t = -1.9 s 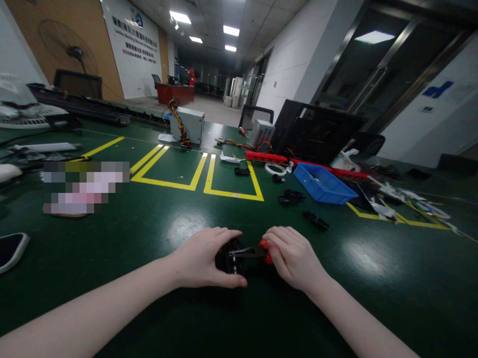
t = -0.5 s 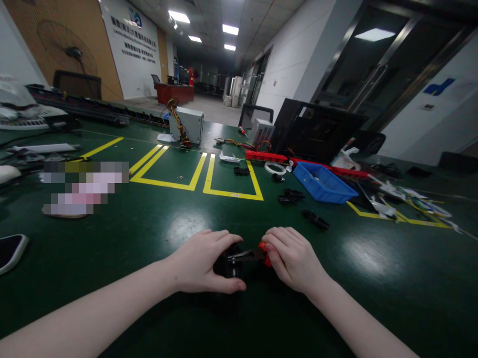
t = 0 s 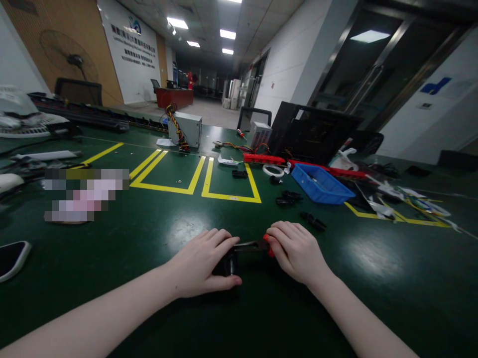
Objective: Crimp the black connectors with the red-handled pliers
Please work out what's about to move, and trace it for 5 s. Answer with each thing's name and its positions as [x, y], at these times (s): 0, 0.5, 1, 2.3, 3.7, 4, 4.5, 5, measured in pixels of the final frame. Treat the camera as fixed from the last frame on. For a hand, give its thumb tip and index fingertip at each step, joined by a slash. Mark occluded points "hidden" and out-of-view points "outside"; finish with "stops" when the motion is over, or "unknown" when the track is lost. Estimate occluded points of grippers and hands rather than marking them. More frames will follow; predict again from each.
red-handled needle-nose pliers: [267, 246] [269, 237] [271, 235] [267, 231] [260, 237] [257, 239] [258, 242] [258, 243]
black plastic connector: [227, 263] [228, 260] [229, 258] [227, 248] [224, 240] [224, 240] [224, 241] [221, 244]
left hand: [241, 279]/[242, 241] [238, 278]/[236, 249] [239, 287]/[232, 255] [229, 265]/[233, 245] [226, 254]/[226, 238] [226, 255]/[225, 239] [226, 259]/[226, 237] [224, 260]/[234, 230]
right hand: [270, 236]/[266, 237] [270, 227]/[270, 233] [271, 226]/[270, 229] [264, 238]/[273, 222] [264, 245]/[269, 225] [261, 248]/[265, 229] [262, 250]/[264, 231] [261, 253]/[264, 237]

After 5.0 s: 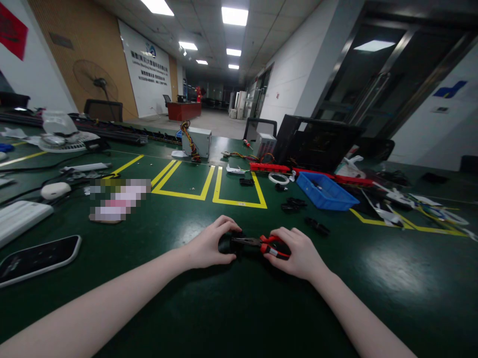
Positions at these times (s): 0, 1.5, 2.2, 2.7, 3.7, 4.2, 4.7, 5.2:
left hand: [235, 257]/[242, 232] [231, 257]/[235, 252] [233, 250]/[234, 242] [233, 248]/[237, 245] stops
right hand: [267, 253]/[270, 239] [271, 259]/[272, 239] [276, 250]/[276, 232] [274, 253]/[273, 234] [275, 255]/[276, 239] [276, 254]/[276, 239] [274, 254]/[274, 240] [278, 253]/[276, 237]

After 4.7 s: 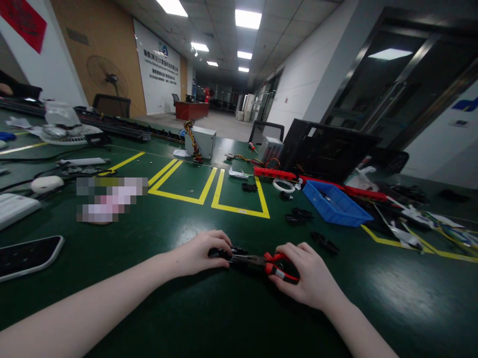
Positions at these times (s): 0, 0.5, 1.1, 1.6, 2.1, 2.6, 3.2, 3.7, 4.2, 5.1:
right hand: [274, 273]/[275, 256] [278, 272]/[278, 253] [276, 275]/[275, 255] [280, 275]/[278, 256] [276, 275]/[275, 257] [278, 271]/[277, 253] [276, 273]/[276, 255] [278, 269]/[278, 245] [280, 269]/[279, 245] [279, 270]/[279, 249]

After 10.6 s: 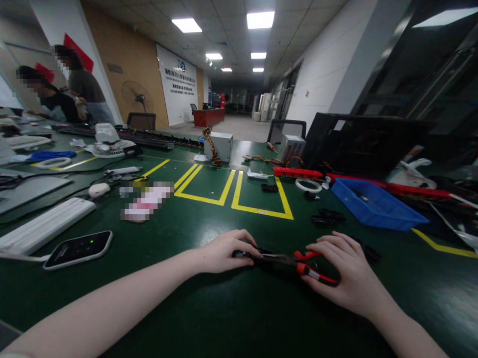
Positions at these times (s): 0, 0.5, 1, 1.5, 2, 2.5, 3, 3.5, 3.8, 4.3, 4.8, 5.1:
right hand: [307, 272]/[305, 251] [308, 272]/[307, 251] [306, 272]/[305, 253] [305, 273]/[305, 254] [307, 272]/[306, 252] [303, 275]/[302, 253] [307, 275]/[303, 252] [313, 268]/[300, 248] [320, 263]/[304, 245] [313, 262]/[300, 254] stops

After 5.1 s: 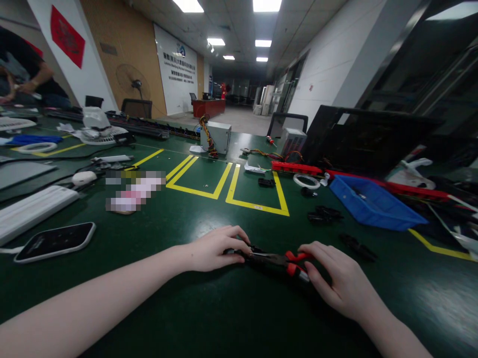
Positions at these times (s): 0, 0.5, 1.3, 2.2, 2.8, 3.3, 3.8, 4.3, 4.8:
right hand: [308, 261]/[298, 253] [310, 260]/[301, 251] [308, 262]/[304, 252] [296, 277]/[297, 247] [297, 273]/[298, 255] stops

